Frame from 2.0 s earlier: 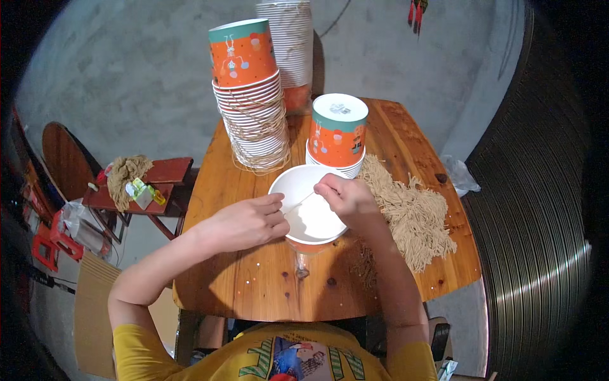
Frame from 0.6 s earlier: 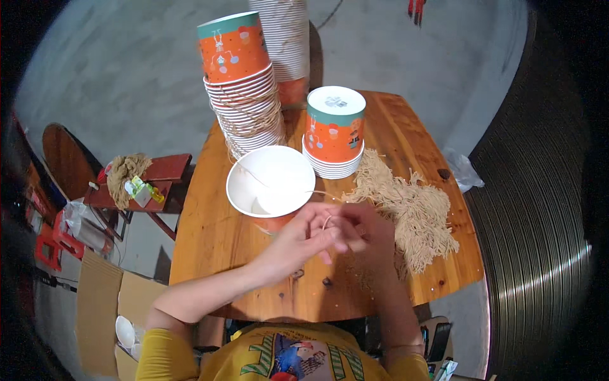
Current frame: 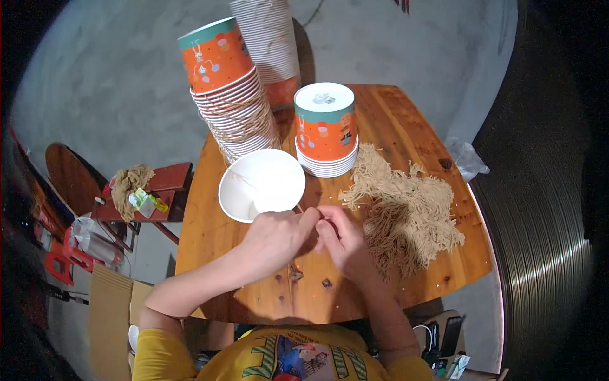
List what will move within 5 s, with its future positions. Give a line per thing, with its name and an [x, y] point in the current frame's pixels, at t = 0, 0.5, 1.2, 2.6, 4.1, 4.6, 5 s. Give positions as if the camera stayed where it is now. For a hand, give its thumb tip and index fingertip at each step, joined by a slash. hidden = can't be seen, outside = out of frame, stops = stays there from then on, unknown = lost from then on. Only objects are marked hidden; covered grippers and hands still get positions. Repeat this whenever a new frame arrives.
orange paper bucket with white inside: [262, 188] [263, 182] [260, 192] [261, 199] [268, 202] stops
piece of jute twine: [299, 208] [303, 200] [290, 199] [251, 186] [259, 189] stops
left hand: [303, 233]/[302, 224] [293, 210]/[281, 204] [276, 228]/[290, 205] [294, 197]/[295, 198] [309, 210]/[308, 210] [309, 206]/[310, 205] [309, 208]/[310, 203]
right hand: [317, 225]/[316, 214] [345, 204]/[345, 205] [304, 219]/[313, 215] [303, 217]/[310, 213] [308, 200]/[312, 196] [310, 220]/[315, 218] [316, 212]/[321, 211]

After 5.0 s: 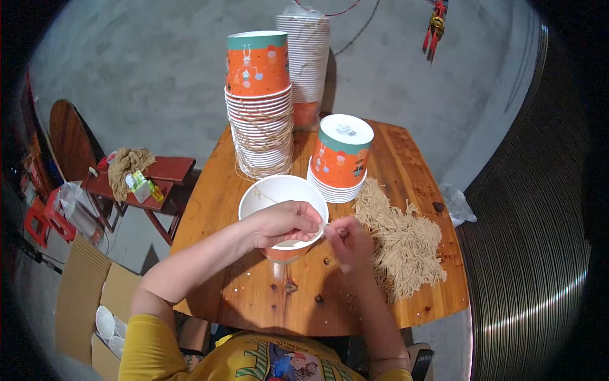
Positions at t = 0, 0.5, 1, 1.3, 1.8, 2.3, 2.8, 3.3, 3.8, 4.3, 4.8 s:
right hand: [324, 231]/[329, 231] [335, 224]/[333, 221] [327, 218]/[327, 214] [332, 222]/[336, 220] [316, 234]/[322, 233] [323, 234]/[319, 228] [319, 228]/[323, 226] [318, 227]/[324, 228] stops

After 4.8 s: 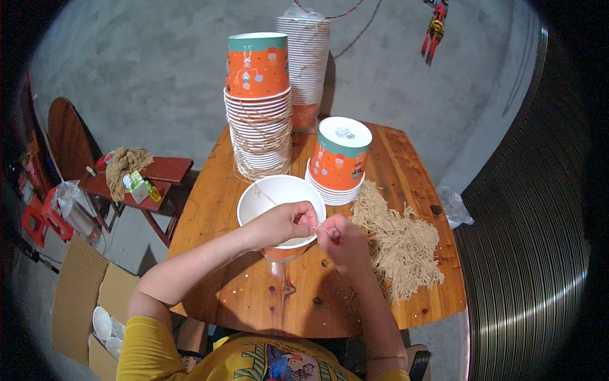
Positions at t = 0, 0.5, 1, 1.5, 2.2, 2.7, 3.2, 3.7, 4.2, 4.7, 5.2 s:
piece of jute twine: [272, 200] [276, 202] [277, 203] [278, 202] [276, 200] [276, 200] [281, 203] [276, 203] [280, 203] [284, 199] [287, 199]
left hand: [314, 233]/[313, 228] [316, 229]/[314, 224] [313, 228]/[310, 226] [314, 228]/[312, 215] [315, 226]/[313, 213] [316, 227]/[314, 214] [318, 231]/[319, 218] [317, 225]/[311, 225] [318, 227]/[312, 226] [308, 230]/[309, 225] [301, 229]/[303, 224]
right hand: [320, 230]/[326, 231] [320, 235]/[325, 233] [319, 235]/[322, 234] [323, 230]/[324, 230] [324, 230]/[325, 224] [326, 233]/[326, 227] [326, 232]/[328, 230] [322, 236]/[325, 227] [324, 233]/[329, 228] [327, 241]/[329, 238] [329, 244]/[333, 242]

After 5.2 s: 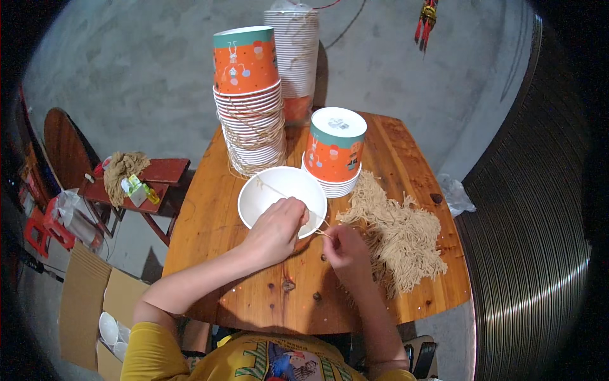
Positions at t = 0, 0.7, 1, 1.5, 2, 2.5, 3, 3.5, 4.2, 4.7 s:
left hand: [297, 224]/[298, 219] [313, 241]/[312, 232] [315, 235]/[313, 228] [314, 234]/[312, 226] [311, 226]/[307, 224] [315, 232]/[313, 226] stops

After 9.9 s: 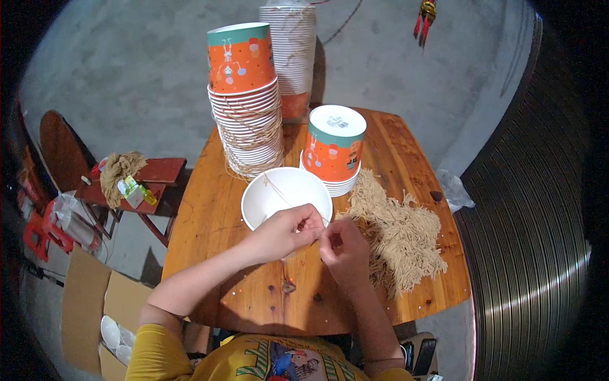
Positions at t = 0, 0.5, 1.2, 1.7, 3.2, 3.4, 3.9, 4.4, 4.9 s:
orange paper bucket with white inside: [286, 206] [288, 208] [288, 204] [288, 206] [297, 209] stops
piece of jute twine: [283, 196] [283, 195] [280, 195] [282, 195] [301, 191] [297, 194] [314, 198] [296, 194] [299, 191]
left hand: [318, 233]/[317, 230] [314, 217]/[315, 219] [311, 228]/[316, 226] [316, 233]/[312, 229] [324, 223]/[319, 227] [327, 233]/[322, 236] [326, 224]/[324, 229] [329, 226]/[327, 227] [324, 231]/[327, 217]
right hand: [326, 237]/[330, 234] [328, 238]/[332, 233] [335, 227]/[335, 221] [330, 235]/[329, 228] [331, 224]/[331, 219] [322, 215]/[321, 215] [326, 239]/[336, 234] [329, 240]/[329, 235] [333, 231]/[337, 230]

